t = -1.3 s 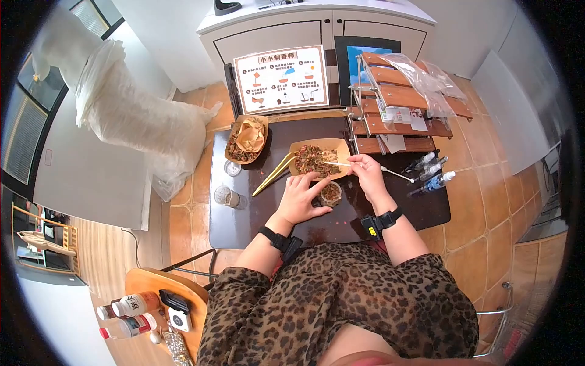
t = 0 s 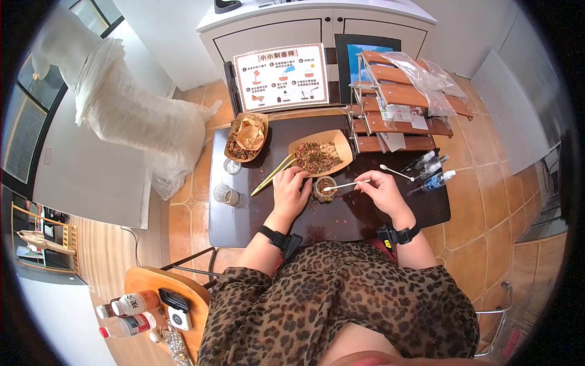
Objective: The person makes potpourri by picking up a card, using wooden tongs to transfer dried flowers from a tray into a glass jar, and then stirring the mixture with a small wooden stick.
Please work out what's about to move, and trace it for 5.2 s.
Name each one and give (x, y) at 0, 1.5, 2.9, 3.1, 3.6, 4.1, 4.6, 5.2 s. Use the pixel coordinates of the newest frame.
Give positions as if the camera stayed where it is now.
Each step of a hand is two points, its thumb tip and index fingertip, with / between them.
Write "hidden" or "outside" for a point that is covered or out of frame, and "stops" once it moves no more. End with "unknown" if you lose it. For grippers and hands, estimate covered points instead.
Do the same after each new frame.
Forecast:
small long-handled white spoon: (346, 185) (342, 153) (353, 162) (350, 176) (348, 185) (346, 185) (346, 185) (344, 190)
right hand: (359, 183)/(356, 182) (352, 150)/(351, 149) (365, 161)/(362, 159) (362, 173)/(360, 170) (362, 185)/(360, 183) (364, 185)/(361, 182) (363, 186)/(361, 183) (357, 197)/(356, 196)

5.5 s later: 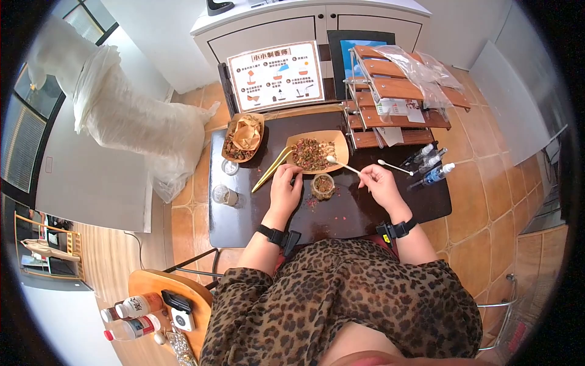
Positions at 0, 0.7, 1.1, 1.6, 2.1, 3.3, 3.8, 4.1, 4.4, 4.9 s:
small long-handled white spoon: (346, 167) (347, 159) (350, 156) (334, 154) (334, 161) (319, 158) (343, 149) (325, 162) (342, 155) (349, 155)
right hand: (360, 175)/(360, 177) (363, 165)/(362, 168) (356, 152)/(356, 152) (342, 151)/(340, 150) (347, 153)/(343, 153) (332, 154)/(330, 152) (356, 149)/(353, 148) (340, 160)/(338, 158) (357, 154)/(355, 152) (358, 154)/(358, 152)

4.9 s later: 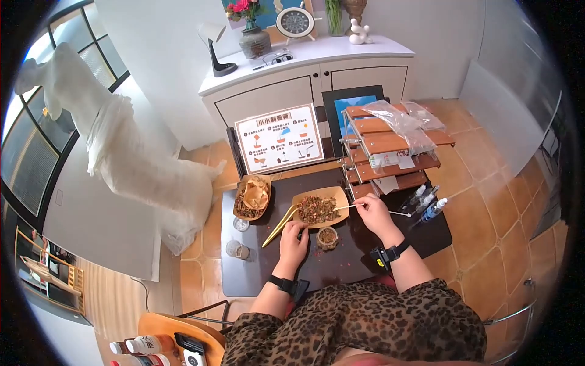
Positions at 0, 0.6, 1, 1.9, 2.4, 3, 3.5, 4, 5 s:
small long-handled white spoon: (348, 207) (339, 204) (342, 204) (347, 205) (345, 228) (343, 230) (352, 203) (337, 204) (349, 212)
right hand: (357, 205)/(356, 204) (348, 200)/(344, 197) (351, 202)/(348, 199) (360, 204)/(355, 201) (358, 225)/(354, 223) (361, 225)/(355, 224) (365, 202)/(361, 201) (346, 204)/(344, 200) (362, 212)/(358, 208)

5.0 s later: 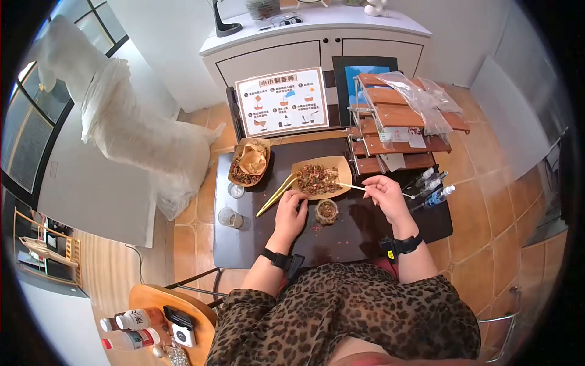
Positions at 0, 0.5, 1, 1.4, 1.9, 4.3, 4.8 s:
small long-handled white spoon: (353, 187) (348, 207) (347, 208) (347, 206) (355, 182) (346, 208) (356, 184)
right hand: (367, 188)/(363, 183) (361, 207)/(360, 206) (361, 206)/(359, 204) (363, 201)/(361, 200) (370, 181)/(370, 182) (361, 205)/(359, 203) (373, 180)/(368, 179)

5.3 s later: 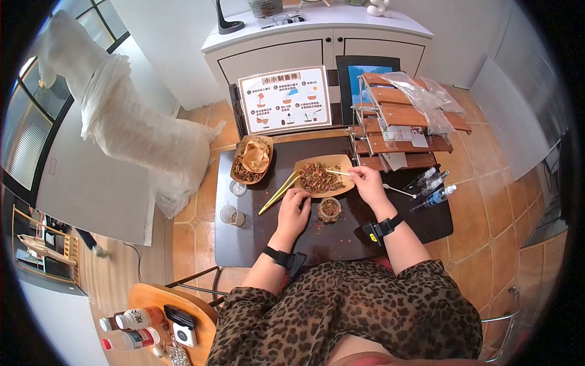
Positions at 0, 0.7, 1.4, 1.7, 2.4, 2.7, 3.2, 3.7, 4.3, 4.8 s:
small long-handled white spoon: (341, 173) (339, 176) (352, 202) (352, 208) (353, 200) (361, 181) (343, 185) (340, 180) (352, 201) (348, 205)
right hand: (351, 173)/(349, 171) (351, 179)/(347, 175) (367, 204)/(363, 203) (367, 207)/(363, 205) (374, 195)/(369, 195) (378, 177)/(375, 175) (354, 181)/(352, 175) (355, 177)/(351, 173) (366, 195)/(364, 192) (365, 204)/(364, 203)

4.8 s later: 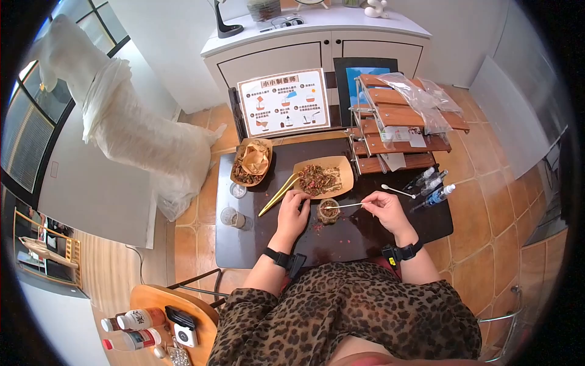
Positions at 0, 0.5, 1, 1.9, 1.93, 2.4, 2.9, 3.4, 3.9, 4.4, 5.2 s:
small long-handled white spoon: (346, 206) (350, 201) (349, 177) (343, 180) (343, 180) (349, 204) (348, 205) (355, 188) (343, 178) (336, 178) (350, 194)
right hand: (364, 204)/(362, 203) (368, 196)/(366, 195) (362, 173)/(361, 171) (357, 178)/(354, 175) (358, 179)/(355, 176) (365, 201)/(362, 199) (364, 206)/(361, 205) (376, 183)/(371, 182) (357, 173)/(355, 169) (349, 175)/(346, 172) (368, 190)/(365, 186)

